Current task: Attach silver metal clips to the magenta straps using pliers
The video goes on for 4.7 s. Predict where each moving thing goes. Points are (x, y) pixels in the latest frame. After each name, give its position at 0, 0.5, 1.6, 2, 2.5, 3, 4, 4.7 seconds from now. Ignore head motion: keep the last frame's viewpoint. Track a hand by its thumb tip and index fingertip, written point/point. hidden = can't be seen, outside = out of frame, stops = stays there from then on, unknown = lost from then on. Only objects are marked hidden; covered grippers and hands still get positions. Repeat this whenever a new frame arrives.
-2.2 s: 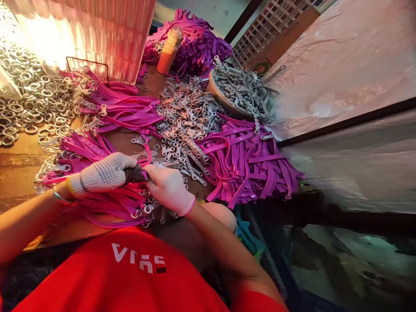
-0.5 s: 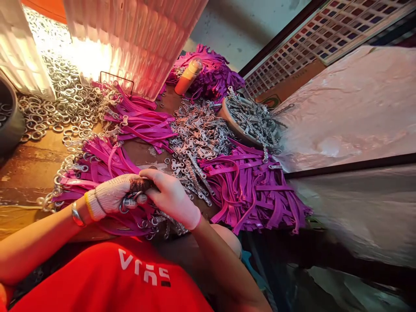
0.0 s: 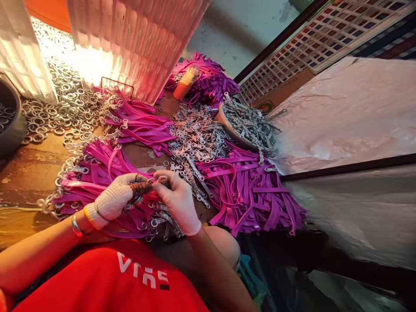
magenta strap: hidden hidden hidden (143, 146) (136, 156) (130, 155) hidden hidden
handful of silver metal rings: (130, 205) (130, 205) (135, 189) (137, 183) hidden hidden (136, 175) hidden
silver metal clip: (153, 181) (151, 189) (183, 162) (161, 169) (151, 180) hidden hidden hidden
left hand: (153, 183)/(148, 190) (153, 188)/(145, 196) (181, 141)/(181, 141) (158, 171)/(152, 176) (151, 186)/(149, 192) (140, 188)/(142, 192) (142, 160)/(146, 155) (153, 169)/(150, 173)
right hand: (154, 184)/(153, 177) (154, 189)/(148, 184) (185, 168)/(179, 164) (164, 176)/(157, 168) (154, 182)/(152, 171) (147, 192)/(150, 187) (167, 158)/(164, 155) (160, 168)/(157, 172)

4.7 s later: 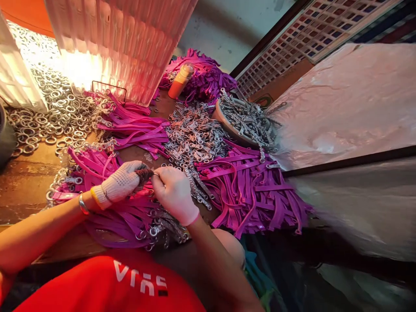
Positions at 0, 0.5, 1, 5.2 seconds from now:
silver metal clip: (153, 172) (174, 167) (180, 164) hidden
left hand: (148, 177)/(145, 181) (172, 136)/(170, 135) (171, 146)/(171, 150) (157, 166)/(159, 169)
right hand: (156, 175)/(153, 180) (174, 172)/(176, 185) (185, 169)/(177, 164) (169, 169)/(169, 159)

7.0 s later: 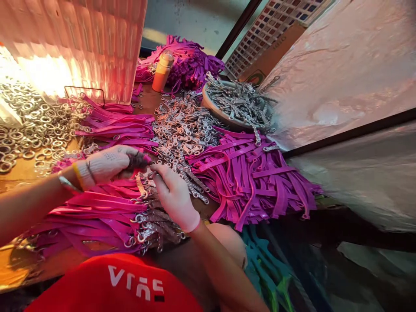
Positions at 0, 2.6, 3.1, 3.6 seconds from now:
handful of silver metal rings: hidden (119, 187) (111, 201) (100, 220)
silver metal clip: hidden (151, 179) (122, 187) (129, 186)
right hand: (155, 175)/(147, 168) (158, 180)/(155, 174) (121, 191)/(125, 181) (129, 186)/(135, 178)

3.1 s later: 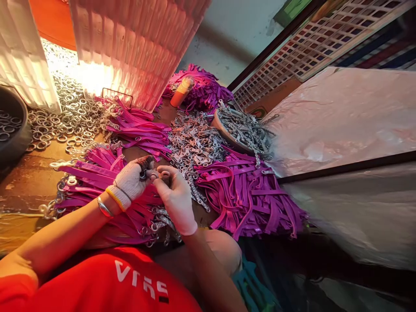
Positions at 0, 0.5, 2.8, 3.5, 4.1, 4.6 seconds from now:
magenta strap: hidden hidden (156, 137) (129, 164) (130, 162) (140, 172)
handful of silver metal rings: (142, 185) (136, 197) hidden hidden hidden hidden
silver metal clip: (155, 175) (163, 174) (167, 164) (145, 179) (160, 183) (170, 186)
right hand: (155, 177)/(157, 170) (164, 174)/(166, 170) (171, 168)/(166, 160) (152, 181)/(147, 173) (142, 193)/(146, 190) (176, 184)/(175, 185)

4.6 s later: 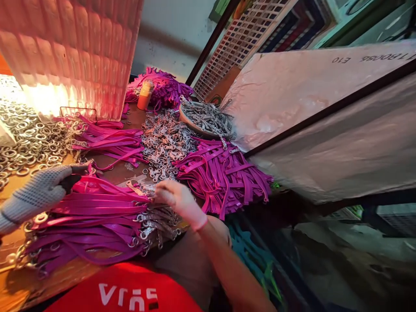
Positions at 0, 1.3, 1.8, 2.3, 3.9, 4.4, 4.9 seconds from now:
magenta strap: hidden hidden hidden (120, 141) (110, 188) (111, 187) (127, 191)
handful of silver metal rings: hidden (114, 215) hidden hidden hidden hidden (109, 196)
silver metal clip: hidden (134, 186) (132, 187) (166, 171) hidden (139, 190) hidden
right hand: (155, 189)/(155, 190) (137, 188)/(134, 178) (133, 193)/(134, 194) (167, 170)/(163, 178) (133, 208)/(136, 206) (136, 209)/(146, 203) (176, 182)/(173, 180)

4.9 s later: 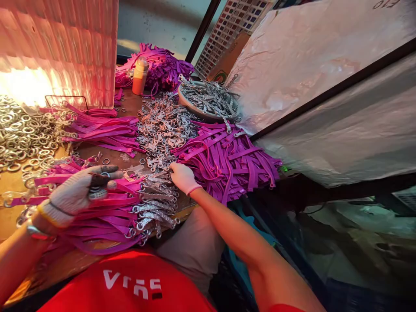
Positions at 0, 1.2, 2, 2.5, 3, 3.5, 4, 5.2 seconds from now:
magenta strap: hidden hidden hidden hidden (98, 139) (87, 162) (92, 168) (105, 184)
handful of silver metal rings: (98, 191) (101, 229) hidden hidden hidden hidden hidden hidden
silver metal clip: hidden (122, 205) (140, 175) (145, 172) (140, 177) (129, 176) (122, 182) hidden
left hand: (111, 178)/(116, 168) (124, 205)/(118, 220) (129, 159)/(132, 162) (147, 133)/(140, 132) (131, 151)/(125, 155) (120, 179)/(119, 185) (121, 197)/(123, 201) (66, 175)/(78, 174)
right hand: (174, 172)/(171, 170) (126, 203)/(113, 197) (140, 180)/(143, 186) (145, 176)/(143, 179) (144, 182)/(139, 176) (135, 180)/(128, 174) (130, 189)/(124, 178) (132, 208)/(144, 202)

